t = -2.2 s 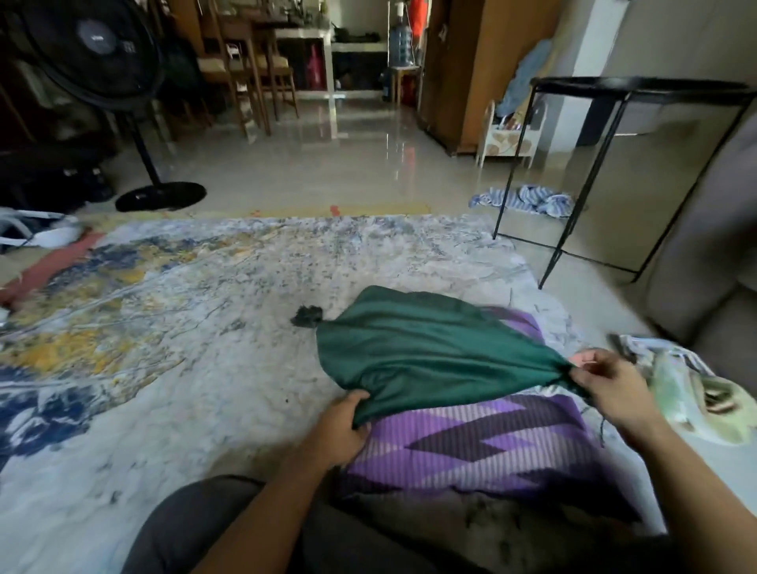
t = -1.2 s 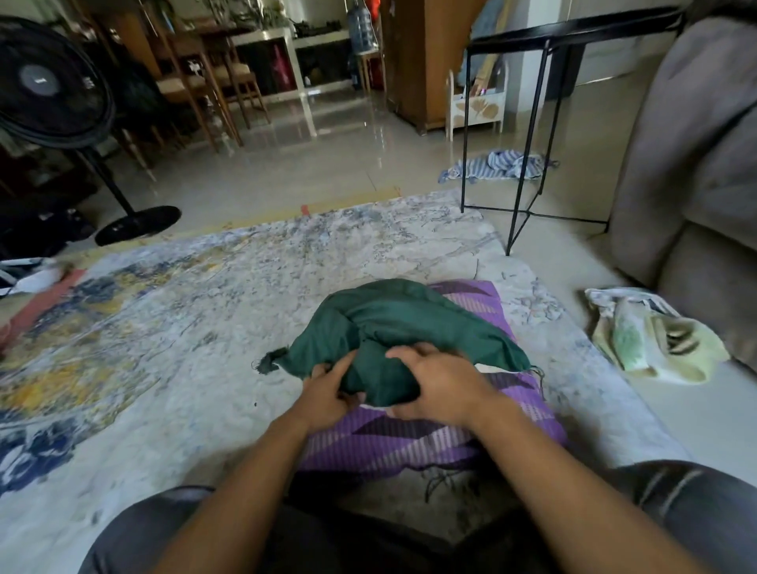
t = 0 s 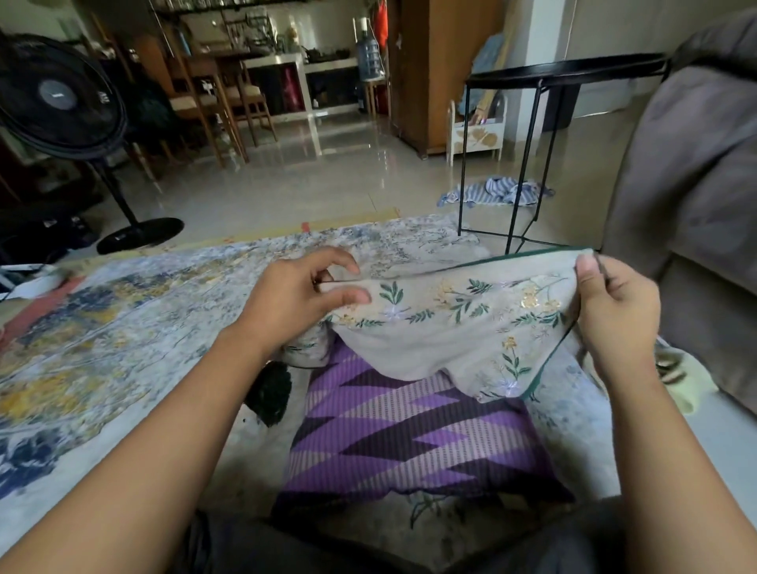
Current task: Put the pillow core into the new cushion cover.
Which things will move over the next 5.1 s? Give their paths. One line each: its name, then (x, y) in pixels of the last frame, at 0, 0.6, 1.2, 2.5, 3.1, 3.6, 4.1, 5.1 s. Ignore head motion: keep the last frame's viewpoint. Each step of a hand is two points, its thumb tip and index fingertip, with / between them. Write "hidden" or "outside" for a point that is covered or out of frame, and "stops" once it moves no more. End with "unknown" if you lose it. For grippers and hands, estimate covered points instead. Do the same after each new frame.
green and cream embroidered cushion cover: (455, 320) (413, 332) (443, 299) (472, 356) (411, 300) (360, 157) (396, 269) (403, 280)
purple patterned pillow core: (414, 420) (414, 420) (414, 420) (414, 420) (414, 420) (414, 420) (414, 420) (413, 364)
left hand: (368, 293)/(356, 275) (417, 232)/(397, 237) (426, 230)/(409, 146) (367, 313)/(372, 299) (305, 226)/(345, 214) (290, 137)/(296, 85) (377, 293)/(386, 281) (429, 315)/(429, 323)
right hand: (584, 258)/(578, 291) (417, 354)/(411, 311) (497, 266)/(483, 254) (588, 327)/(583, 327) (495, 233)/(466, 210) (457, 102)/(427, 56) (458, 304)/(453, 289) (484, 302)/(471, 303)

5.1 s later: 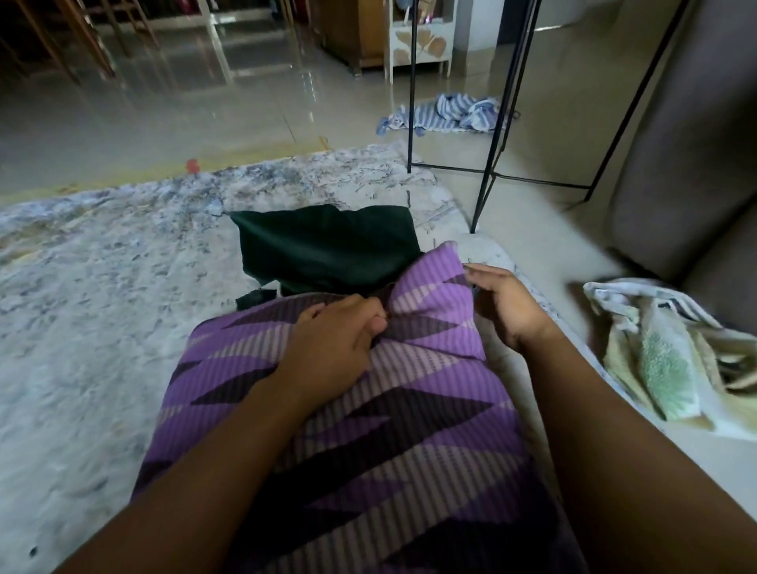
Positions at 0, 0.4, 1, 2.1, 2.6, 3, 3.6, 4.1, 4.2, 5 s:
green and cream embroidered cushion cover: (329, 249) (332, 249) (339, 248) (303, 268) (429, 343) (695, 484) outside outside outside outside
purple patterned pillow core: (355, 426) (364, 421) (361, 422) (384, 468) outside outside outside outside outside outside
left hand: (378, 313)/(379, 328) (402, 322)/(406, 329) (420, 315)/(436, 306) (260, 315)/(255, 317) (225, 375)/(206, 359) (256, 382)/(238, 360) (445, 181)/(480, 120) (480, 358)/(480, 321) (481, 386)/(522, 349) unknown
right hand: (464, 278)/(445, 281) (461, 236)/(447, 262) (452, 299)/(458, 283) (461, 324)/(473, 325) outside unknown

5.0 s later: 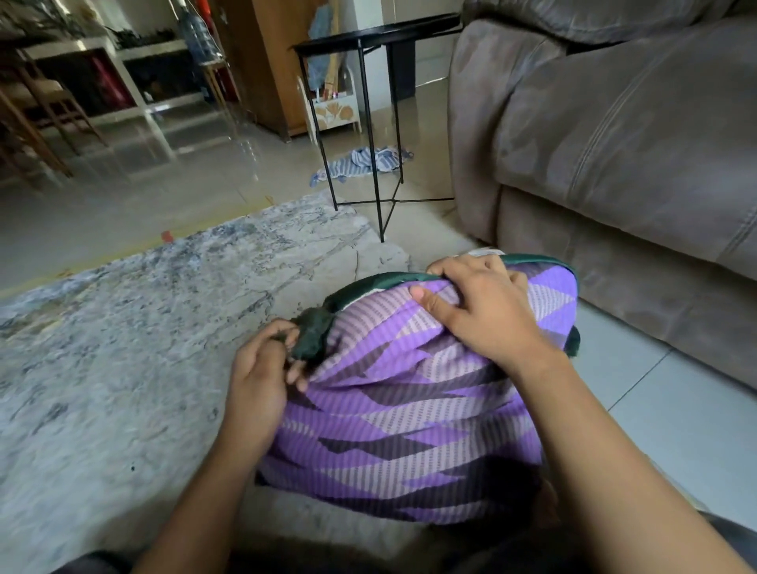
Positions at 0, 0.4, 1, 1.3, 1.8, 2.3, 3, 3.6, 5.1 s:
green and cream embroidered cushion cover: (384, 282) (382, 258) (446, 261) (454, 261) (396, 254) (419, 241) (392, 257) (389, 258) (396, 261)
purple patterned pillow core: (408, 402) (409, 397) (407, 394) (403, 397) (397, 391) (392, 389) (400, 393) (404, 399) (393, 395)
left hand: (283, 343)/(301, 354) (321, 261)/(311, 247) (374, 259)/(365, 276) (331, 258)/(322, 235) (341, 267)/(348, 259) (342, 256)/(360, 249) (336, 284)/(342, 285) (320, 274)/(318, 274) (288, 287)/(324, 272)
right hand: (417, 288)/(427, 271) (418, 295)/(419, 287) (430, 285)/(416, 269) (439, 279)/(435, 285) (406, 295)/(400, 267) (417, 268)/(411, 247) (412, 272)/(425, 243) (410, 299)/(425, 271) (482, 289)/(471, 271)

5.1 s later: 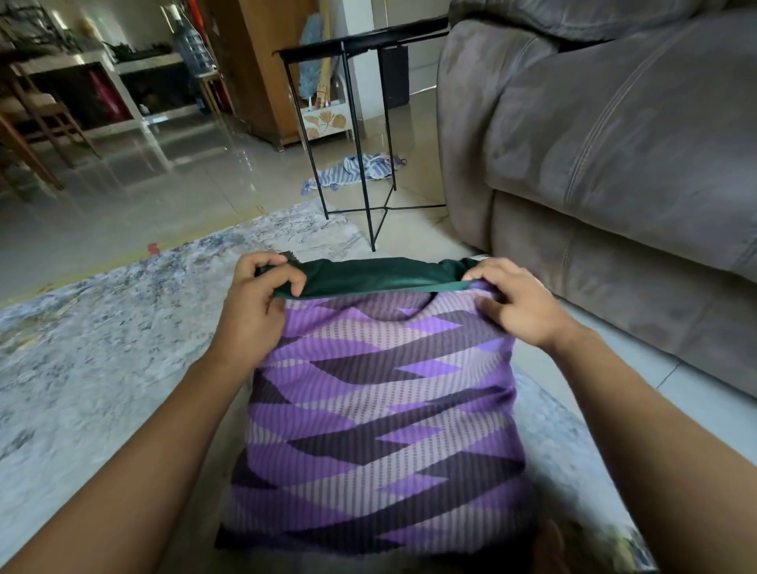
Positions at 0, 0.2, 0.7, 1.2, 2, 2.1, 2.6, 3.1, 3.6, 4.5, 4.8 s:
green and cream embroidered cushion cover: (378, 275) (380, 283) (389, 287) (380, 292) (353, 300) (354, 297) (364, 297) (359, 298) (337, 307) (265, 281) (195, 195)
purple patterned pillow core: (378, 420) (384, 411) (387, 394) (379, 396) (369, 400) (367, 398) (384, 398) (383, 398) (366, 402) (308, 404) (247, 363)
left hand: (260, 305)/(299, 288) (304, 302)/(326, 300) (336, 304)/(335, 299) (310, 303)/(311, 302) (320, 314)/(321, 308) (313, 306)/(311, 311) (298, 309)/(307, 303) (288, 314)/(290, 311) (280, 337)/(276, 325) (250, 329)/(240, 299) (173, 249)/(139, 209)
right hand: (474, 303)/(462, 283) (482, 299)/(462, 288) (449, 298)/(457, 298) (451, 313)/(455, 312) (379, 309)/(385, 305) (377, 306)/(388, 302) (420, 313)/(418, 305) (421, 316)/(421, 298) (419, 312)/(413, 300) (280, 290)/(284, 281) (238, 183)/(235, 173)

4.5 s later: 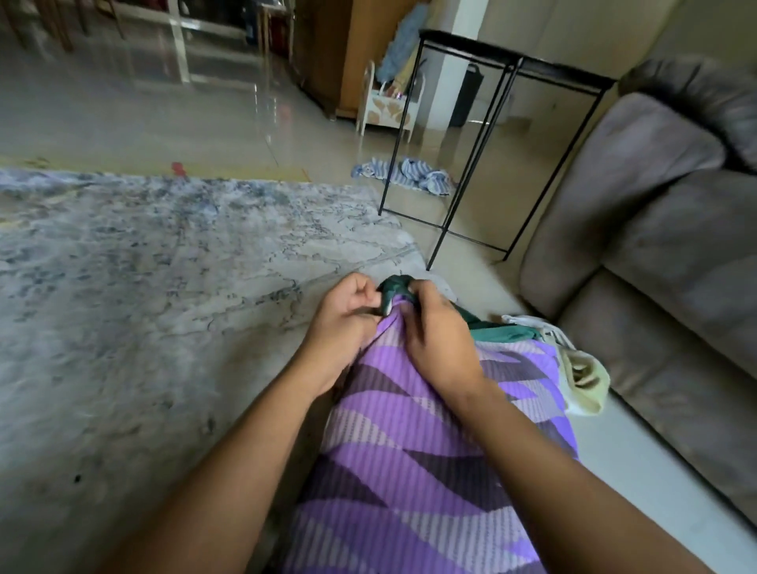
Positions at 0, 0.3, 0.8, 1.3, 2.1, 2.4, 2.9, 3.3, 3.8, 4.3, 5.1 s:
green and cream embroidered cushion cover: (400, 289) (471, 187) (522, 267) (472, 373) (524, 347) (524, 360) (538, 364) (536, 362) (539, 375) (506, 372) (487, 350)
purple patterned pillow core: (420, 456) (467, 426) (530, 499) (590, 539) (539, 535) (528, 530) (535, 532) (546, 541) (544, 545) (503, 532) (499, 543)
left hand: (368, 339)/(378, 303) (381, 233)/(384, 172) (507, 345)/(532, 290) (569, 395)/(556, 355) (537, 399)/(545, 400) (505, 390)/(497, 377) (534, 411)/(536, 404) (582, 431)/(584, 430) (483, 374)/(487, 367) (440, 368)/(452, 373) (411, 384)/(428, 363)
right hand: (405, 303)/(408, 292) (543, 199)/(560, 189) (623, 335)/(628, 319) (671, 468)/(657, 436) (625, 446)/(626, 443) (608, 446)/(589, 417) (603, 445)/(592, 430) (591, 454)/(583, 429) (622, 464)/(634, 477) (580, 451)/(575, 423) (394, 422)/(423, 364)

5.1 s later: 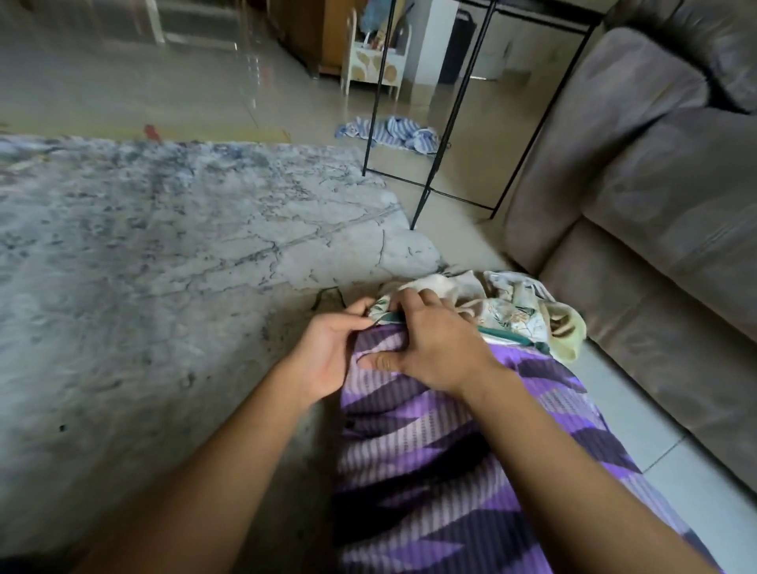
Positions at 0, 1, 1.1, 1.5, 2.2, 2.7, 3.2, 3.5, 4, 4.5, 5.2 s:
green and cream embroidered cushion cover: (450, 293) (426, 304) (421, 305) (444, 299) (451, 323) (452, 325) (457, 321) (447, 324) (646, 110) (406, 304) (325, 302)
purple patterned pillow core: (455, 467) (467, 464) (464, 467) (487, 484) (486, 497) (488, 493) (485, 487) (499, 484) (704, 490) outside (388, 507)
left hand: (376, 329)/(393, 309) (370, 337)/(369, 312) (377, 342)/(360, 310) (417, 358)/(442, 349) (452, 381)/(455, 356) (427, 370)/(435, 361) (437, 373)/(456, 354) (486, 415)/(480, 380) (664, 330)/(652, 176) (369, 393)/(339, 340) (249, 342)/(281, 364)
right hand: (358, 363)/(390, 311) (461, 331)/(457, 319) (462, 332)/(456, 320) (427, 343)/(435, 320) (523, 385)/(527, 381) (537, 390)/(537, 386) (539, 388)/(533, 376) (534, 380)/(538, 376) (637, 199)/(675, 184) (404, 536)/(356, 459) (319, 348)/(293, 311)

